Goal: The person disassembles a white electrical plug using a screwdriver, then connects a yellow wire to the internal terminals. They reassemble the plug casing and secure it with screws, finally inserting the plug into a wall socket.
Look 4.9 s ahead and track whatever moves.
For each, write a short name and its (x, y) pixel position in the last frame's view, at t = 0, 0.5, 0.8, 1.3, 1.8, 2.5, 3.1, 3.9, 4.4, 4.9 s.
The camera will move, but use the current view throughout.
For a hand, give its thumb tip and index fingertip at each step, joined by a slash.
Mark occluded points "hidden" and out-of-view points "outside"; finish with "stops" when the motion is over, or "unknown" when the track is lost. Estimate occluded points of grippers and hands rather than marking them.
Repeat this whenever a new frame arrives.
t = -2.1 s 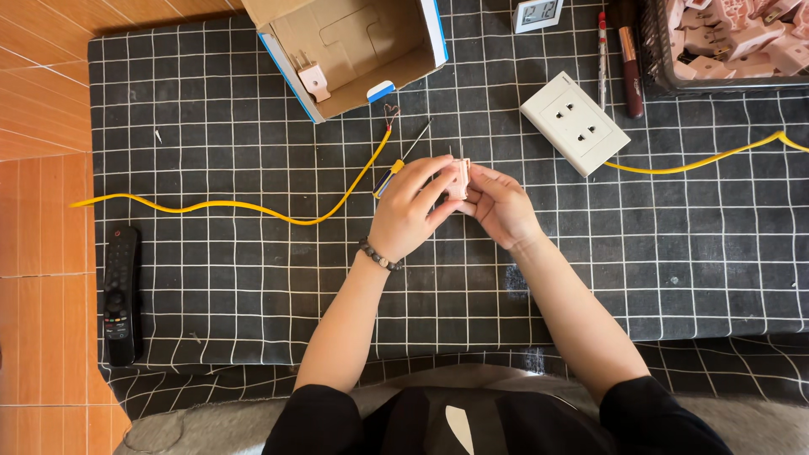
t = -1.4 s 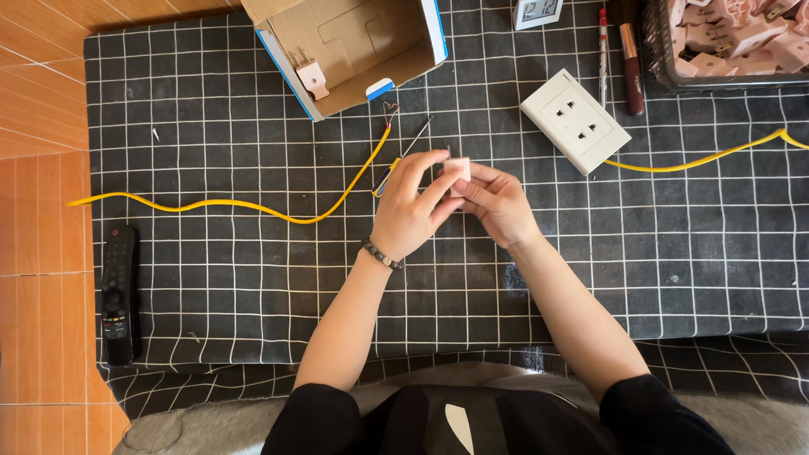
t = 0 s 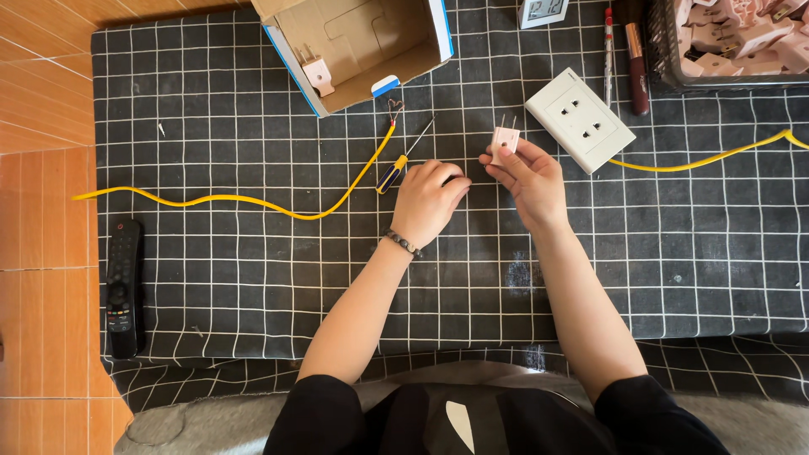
pink two-pin plug: (504, 144) (485, 154) (467, 167) (465, 170) (514, 141) (510, 141) (498, 147) (470, 170) (467, 168) (498, 146)
left hand: (465, 185)/(466, 184) (458, 172)/(459, 170) (461, 174)/(461, 174) (460, 175)/(453, 175) (455, 172)/(452, 160) (465, 185)/(470, 181) (471, 185)/(471, 185) (451, 172)/(439, 152) (455, 172)/(440, 151) (401, 177)/(390, 149)
right hand: (503, 148)/(499, 139) (475, 167)/(478, 149) (457, 184)/(458, 162) (449, 188)/(453, 162) (511, 146)/(507, 137) (511, 145)/(503, 139) (493, 153)/(494, 143) (466, 179)/(464, 156) (461, 181)/(461, 166) (489, 155)/(490, 147)

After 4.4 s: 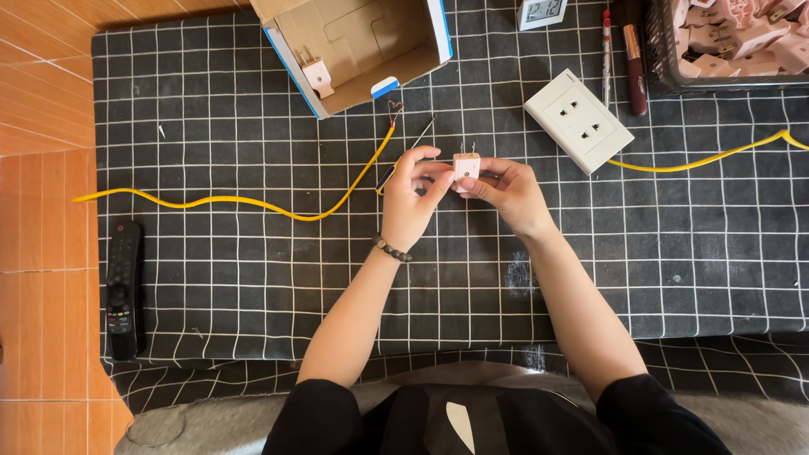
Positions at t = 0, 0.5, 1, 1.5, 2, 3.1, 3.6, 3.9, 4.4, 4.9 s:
pink two-pin plug: (465, 169) (496, 147) stops
yellow-handled screwdriver: (399, 162) (402, 162) (428, 157) (444, 182) (446, 183) (439, 176) stops
left hand: (453, 173)/(439, 152) (400, 179)/(389, 151) (427, 167)/(422, 155) (445, 189)/(444, 179) (446, 189)/(447, 181) (429, 177)/(423, 139) (437, 184)/(439, 142) (436, 184)/(438, 143) (429, 177)/(421, 141) (439, 183)/(436, 142)
right hand: (460, 183)/(460, 167) (487, 157)/(489, 149) (490, 156)/(495, 145) (492, 154)/(502, 148) (491, 158)/(503, 151) stops

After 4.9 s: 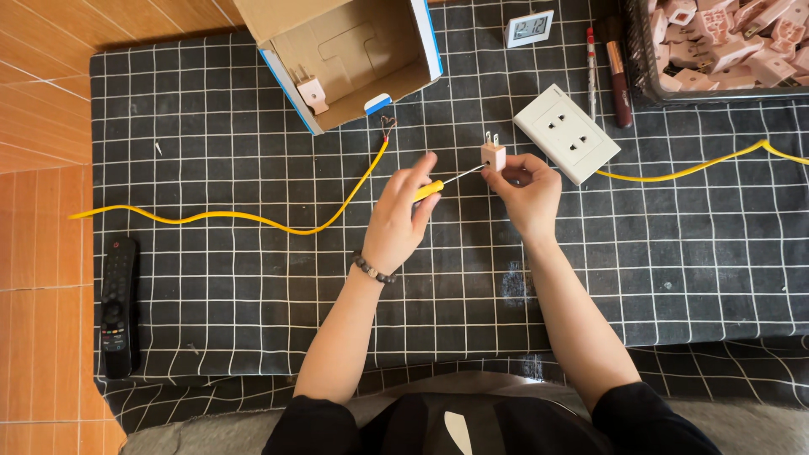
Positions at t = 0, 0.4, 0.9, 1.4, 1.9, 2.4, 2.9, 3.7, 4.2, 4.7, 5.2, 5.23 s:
pink two-pin plug: (493, 157) (491, 159) (490, 159) (492, 159) (534, 125) (336, 83) stops
yellow-handled screwdriver: (437, 186) (435, 187) (433, 185) (434, 185) (440, 179) (436, 180) (436, 182) (438, 185) (440, 182) (435, 166) (437, 183) (439, 183)
pink two-pin plug: hidden hidden hidden hidden hidden hidden hidden (704, 61) (663, 87) (495, 162) (502, 157) (503, 156)
left hand: (434, 195)/(431, 156) (428, 187)/(409, 145) (421, 182)/(412, 142) (425, 192)/(430, 156) (433, 180)/(424, 142) (442, 184)/(437, 162) (437, 186)/(433, 189) (428, 183)/(436, 180) (430, 179)/(438, 176) (433, 174)/(429, 150) (435, 192)/(436, 184) (435, 193)/(438, 185)
right hand: (484, 172)/(499, 162) (482, 174)/(497, 164) (482, 174)/(497, 163) (482, 176)/(499, 163) (517, 138)/(537, 124) (343, 98)/(348, 80) (352, 93)/(364, 90) (677, 66)/(701, 40) (702, 45)/(634, 96) (510, 158)/(486, 138) (519, 157)/(496, 134) (518, 157)/(495, 134)

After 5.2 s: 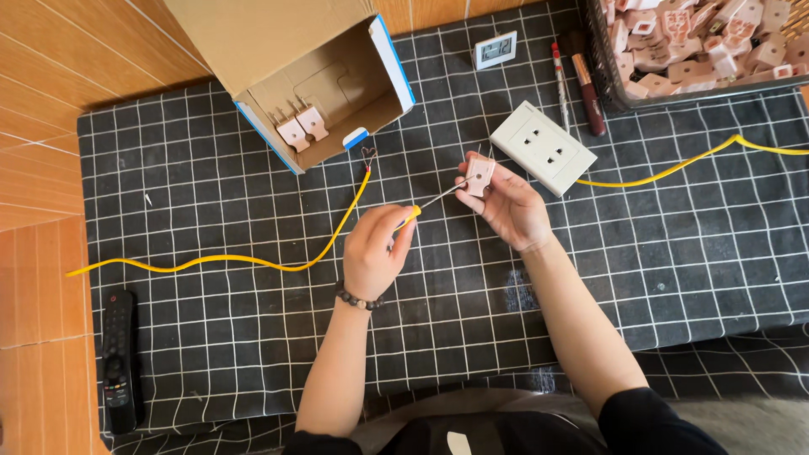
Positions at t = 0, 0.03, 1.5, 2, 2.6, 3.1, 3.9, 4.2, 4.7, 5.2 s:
yellow-handled screwdriver: (415, 211) (416, 211) (400, 210) (397, 211) (399, 214) (400, 212) (399, 217) (399, 216) (395, 217) (386, 215)
pink two-pin plug: (478, 176) (478, 175) (468, 183) (465, 184) (466, 183) (466, 182) (462, 182) (463, 182) (457, 186) (456, 191)
left hand: (414, 220)/(414, 212) (414, 220)/(415, 213) (399, 218)/(396, 197) (391, 212)/(396, 203) (400, 219)/(396, 191) (393, 210)/(398, 202) (385, 203)/(397, 212) (387, 205)/(398, 206) (381, 200)/(391, 212) (374, 198)/(382, 209)
right hand: (494, 175)/(470, 154) (493, 175)/(469, 155) (470, 188)/(465, 165) (468, 190)/(463, 168) (471, 187)/(466, 167) (466, 187)/(466, 167) (460, 188)/(462, 168) (463, 186)/(464, 168) (455, 197)/(467, 169) (463, 182)/(458, 181)

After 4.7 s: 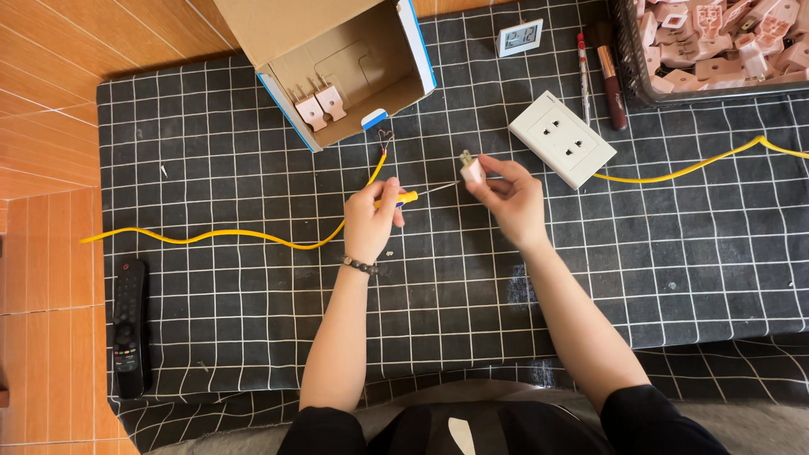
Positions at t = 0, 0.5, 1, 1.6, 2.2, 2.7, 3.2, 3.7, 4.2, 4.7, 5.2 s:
yellow-handled screwdriver: (412, 196) (403, 194) (395, 179) (403, 177) (403, 177) (402, 175) (420, 191) (431, 194) (430, 196) stops
pink two-pin plug: (473, 173) (471, 178) (481, 169) (463, 194) (477, 177) (484, 177) stops
pink plug cover: hidden hidden hidden (456, 195) (435, 191) (439, 207) stops
brass plug prong: hidden hidden hidden hidden (471, 156) (480, 161) (483, 161) (485, 162) (486, 162) (435, 181) (435, 181)
left hand: (396, 182)/(405, 195) (389, 180)/(396, 192) (393, 186)/(386, 175) (462, 216)/(457, 180) (442, 207)/(432, 178) (400, 201)/(397, 179) (423, 201)/(416, 188) (422, 204)/(428, 196) (418, 205)/(429, 196) (419, 204)/(420, 195) (412, 199)/(415, 204)
right hand: (470, 184)/(483, 157) (479, 169)/(473, 168) (499, 162)/(485, 151) (469, 188)/(449, 169) (489, 172)/(465, 162) (484, 180)/(470, 164) (483, 175)/(479, 164) (482, 177)/(481, 163) (483, 180)/(487, 163) (479, 182)/(480, 165) (480, 184)/(482, 169)

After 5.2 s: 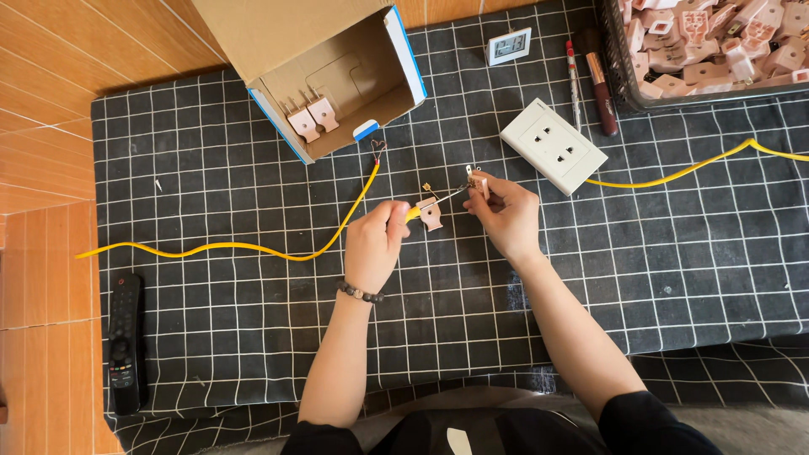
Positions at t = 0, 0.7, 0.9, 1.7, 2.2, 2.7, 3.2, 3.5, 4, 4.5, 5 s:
brass plug prong: (429, 190) (429, 190) (429, 190) (429, 190) (434, 198) (440, 207) (446, 216) (453, 211) (491, 188) stops
brass plug prong: (469, 172) (471, 170) (469, 171) (464, 204) stops
left hand: (405, 208)/(408, 212) (405, 206)/(408, 213) (411, 208)/(411, 202) (419, 200)/(422, 196) (418, 205)/(425, 194) (424, 199)/(423, 194) (437, 207)/(447, 215) (445, 212)/(448, 206) (419, 217)/(424, 199) (415, 218)/(419, 209) (412, 218)/(420, 216)
right hand: (473, 191)/(475, 176) (475, 190)/(476, 180) (474, 193)/(474, 185) (483, 185)/(481, 171) (494, 185)/(491, 168) (473, 191)/(468, 179) (454, 215)/(447, 202) (459, 206)/(453, 198) (499, 178)/(492, 172) (497, 179)/(491, 172) (491, 180)/(486, 174)

